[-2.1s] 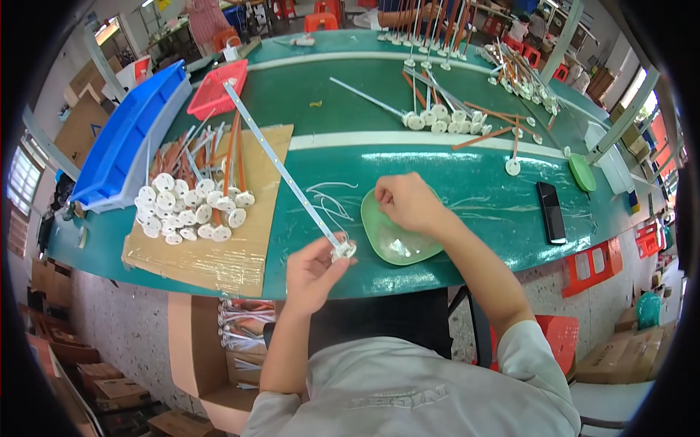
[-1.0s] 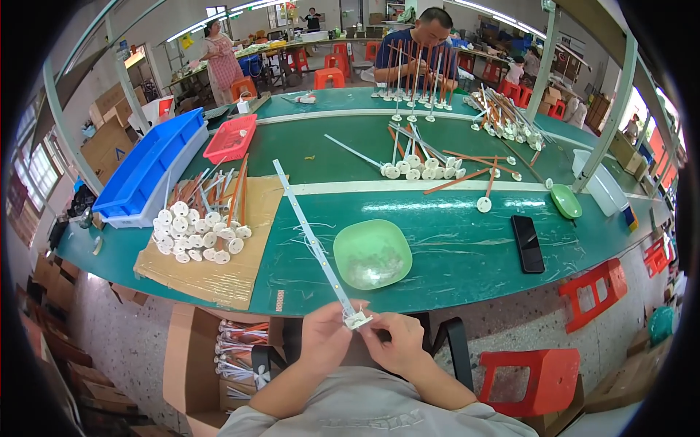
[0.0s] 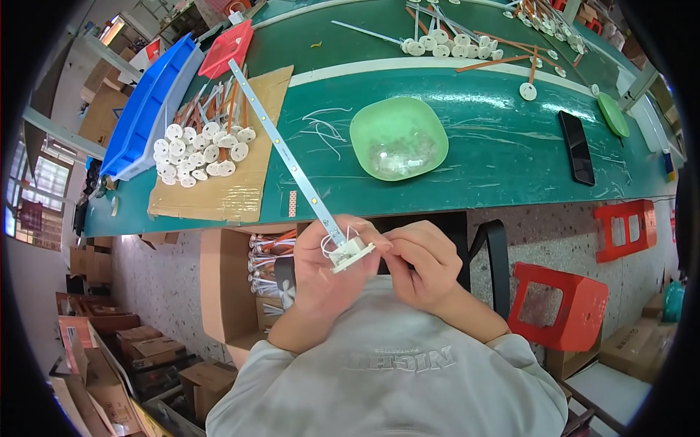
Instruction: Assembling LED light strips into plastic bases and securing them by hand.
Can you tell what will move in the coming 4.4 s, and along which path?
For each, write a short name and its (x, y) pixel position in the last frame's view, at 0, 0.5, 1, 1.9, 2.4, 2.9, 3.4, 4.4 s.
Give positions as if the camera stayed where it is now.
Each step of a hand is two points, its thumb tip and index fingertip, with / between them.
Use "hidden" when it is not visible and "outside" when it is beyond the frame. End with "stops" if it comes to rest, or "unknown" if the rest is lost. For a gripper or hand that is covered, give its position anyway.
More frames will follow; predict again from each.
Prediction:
LED strip with round white base: (291, 162) (304, 217) (319, 197) (300, 133) hidden hidden hidden hidden
LED strip with round white base: (374, 34) (374, 34) (374, 34) (374, 34) (374, 34) (374, 34) (363, 21) (350, 48)
left hand: (316, 283)/(360, 218) (355, 250)/(357, 184) (388, 244)/(393, 187) (381, 235)/(394, 203) (208, 131)/(198, 140) (217, 154)/(203, 147) (266, 171)/(263, 166) (390, 94)/(398, 79)
right hand: (387, 247)/(393, 242) (398, 236)/(403, 232) (420, 231)/(422, 226) (383, 228)/(394, 225) (493, 143)/(496, 142) (473, 61)/(471, 56) (409, 54)/(409, 46) (411, 97)/(393, 81)

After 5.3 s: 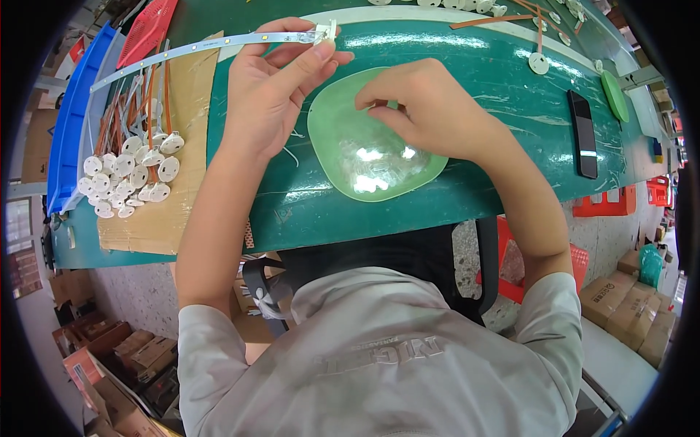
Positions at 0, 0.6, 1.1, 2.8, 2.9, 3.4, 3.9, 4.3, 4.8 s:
LED strip with round white base: (210, 44) (208, 32) (214, 32) (254, 52) (253, 53) (220, 87) (234, 86) (234, 99) (229, 78)
left hand: (326, 48)/(316, 24) (332, 48)/(323, 26) (326, 48)/(308, 24) (326, 70)/(340, 39) (328, 73)/(339, 41) (326, 88)/(318, 31) (333, 97)/(326, 43) (328, 117)/(322, 53) (323, 94)/(316, 50)
right hand: (383, 114)/(370, 103) (383, 144)/(378, 126) (378, 112)/(378, 106) (390, 86)/(377, 74) (383, 86)/(379, 75) (387, 74)/(385, 65) (377, 87)/(381, 78) (372, 101)/(377, 90) (369, 90)/(369, 77)

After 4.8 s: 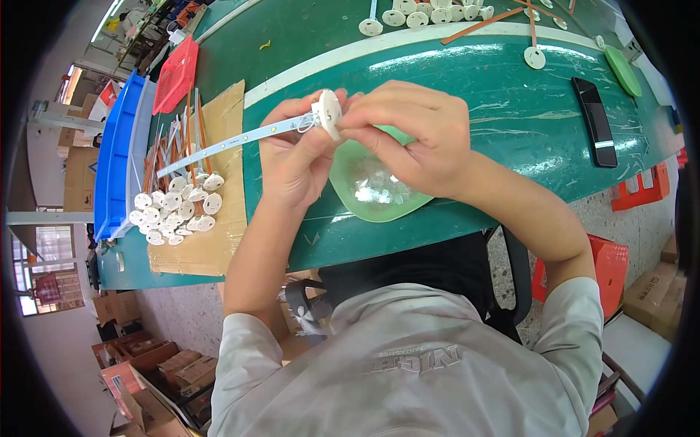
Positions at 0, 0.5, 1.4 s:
LED strip with round white base: (247, 137) (224, 136) hidden
left hand: (324, 137)/(312, 101) (330, 128)/(312, 92) (192, 181)/(174, 176)
right hand: (360, 129)/(355, 119) (363, 121)/(357, 114) (370, 94)/(368, 88)

